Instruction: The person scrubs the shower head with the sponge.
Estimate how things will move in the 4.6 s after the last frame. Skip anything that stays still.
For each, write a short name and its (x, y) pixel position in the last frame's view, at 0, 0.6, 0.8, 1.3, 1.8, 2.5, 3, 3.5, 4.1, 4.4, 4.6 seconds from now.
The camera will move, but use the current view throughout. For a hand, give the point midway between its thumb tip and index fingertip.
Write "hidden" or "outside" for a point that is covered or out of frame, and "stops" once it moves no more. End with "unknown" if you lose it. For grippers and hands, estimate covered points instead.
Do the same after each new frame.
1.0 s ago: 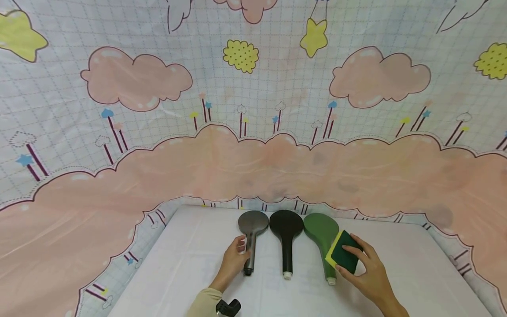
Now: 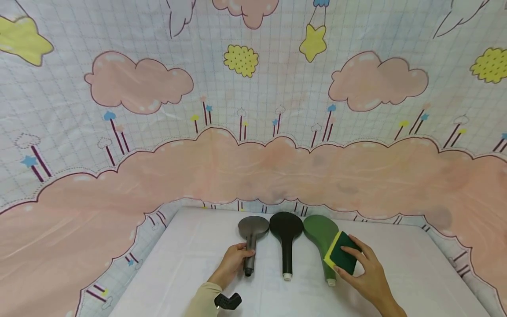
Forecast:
silver-gray shower head: (253, 234) (255, 226) (257, 223) (266, 217) (271, 217) (278, 221) (280, 221) (281, 222) (284, 222) stops
green and yellow sponge: (342, 254) (342, 250) (340, 248) (332, 240) (325, 236) (314, 230) (311, 228) (306, 232) (302, 237) (305, 235) (309, 232)
left hand: (248, 248) (247, 244) (249, 242) (258, 239) (265, 238) (268, 242) (270, 244) (270, 244) (274, 244) stops
right hand: (332, 258) (331, 255) (329, 253) (324, 247) (316, 243) (304, 237) (299, 234) (294, 237) (289, 242) (293, 241) (298, 238)

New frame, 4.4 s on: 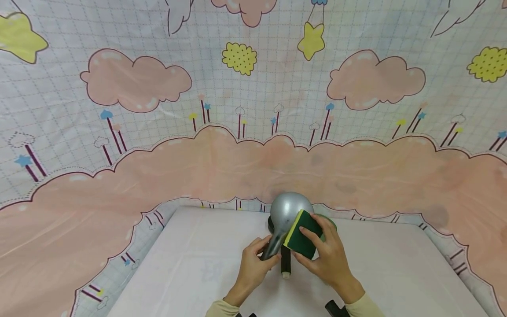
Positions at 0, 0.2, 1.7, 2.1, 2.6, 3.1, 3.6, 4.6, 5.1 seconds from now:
silver-gray shower head: (284, 221) (284, 224) (285, 231) (285, 232) (286, 231) (286, 234) (287, 234) (288, 236) (290, 237)
green and yellow sponge: (303, 234) (307, 231) (320, 231) (318, 234) (310, 242) (317, 234) (321, 227) stops
left hand: (272, 244) (273, 245) (269, 253) (267, 253) (269, 255) (269, 257) (271, 257) (275, 260) (276, 259)
right hand: (292, 239) (296, 237) (308, 236) (307, 239) (298, 249) (305, 241) (310, 232) (306, 234) (311, 231)

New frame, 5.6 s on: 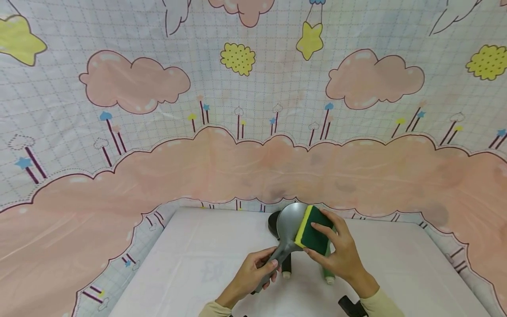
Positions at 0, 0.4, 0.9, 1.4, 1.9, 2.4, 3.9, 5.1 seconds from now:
silver-gray shower head: (288, 236) (291, 240) (293, 243) (293, 245) (296, 245) (297, 245) (288, 227) (287, 226)
green and yellow sponge: (314, 230) (319, 223) (316, 223) (312, 226) (317, 222) (317, 220) (304, 233) (319, 227)
left hand: (275, 255) (276, 259) (279, 259) (282, 258) (280, 259) (281, 259) (282, 247) (274, 242)
right hand: (303, 237) (308, 229) (305, 228) (302, 232) (308, 227) (306, 225) (293, 240) (310, 232)

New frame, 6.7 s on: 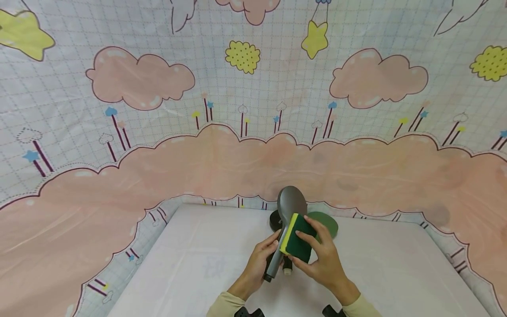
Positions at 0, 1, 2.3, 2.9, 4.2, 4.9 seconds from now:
silver-gray shower head: (288, 218) (278, 212) (274, 216) (275, 216) (279, 216) (281, 218)
green and yellow sponge: (299, 238) (287, 251) (288, 257) stops
right hand: (287, 244) (275, 259) (276, 267) stops

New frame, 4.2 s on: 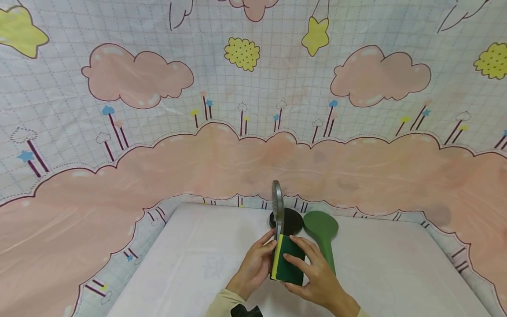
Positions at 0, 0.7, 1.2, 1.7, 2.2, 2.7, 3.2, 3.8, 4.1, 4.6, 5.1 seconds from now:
silver-gray shower head: (279, 216) (281, 218) (284, 219) (286, 222) (288, 224) (291, 228) (290, 224) (290, 229) (291, 229) (287, 227) (286, 227)
green and yellow sponge: (288, 259) (290, 255) (295, 246) (301, 240) (308, 230) (316, 221) (313, 227) (321, 220) (324, 218) (321, 219) (314, 226)
left hand: (272, 234) (272, 237) (276, 240) (278, 243) (276, 245) (276, 249) (276, 244) (274, 249) (274, 251) (273, 251) (272, 248)
right hand: (276, 269) (278, 266) (283, 257) (290, 249) (297, 238) (306, 228) (303, 236) (311, 227) (315, 224) (311, 225) (303, 233)

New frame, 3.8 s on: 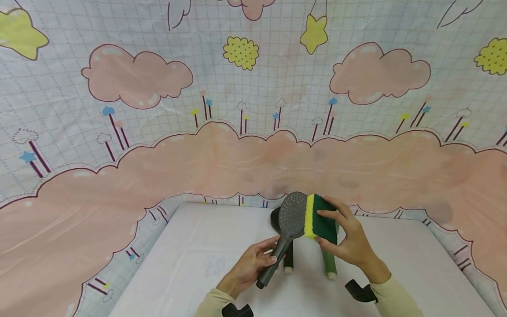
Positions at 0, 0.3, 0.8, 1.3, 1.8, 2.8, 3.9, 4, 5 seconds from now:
green and yellow sponge: (321, 218) (324, 216) (321, 217) (314, 224) (310, 228) (317, 218) (317, 215) stops
right hand: (311, 225) (315, 222) (311, 224) (303, 232) (300, 236) (307, 226) (308, 223) stops

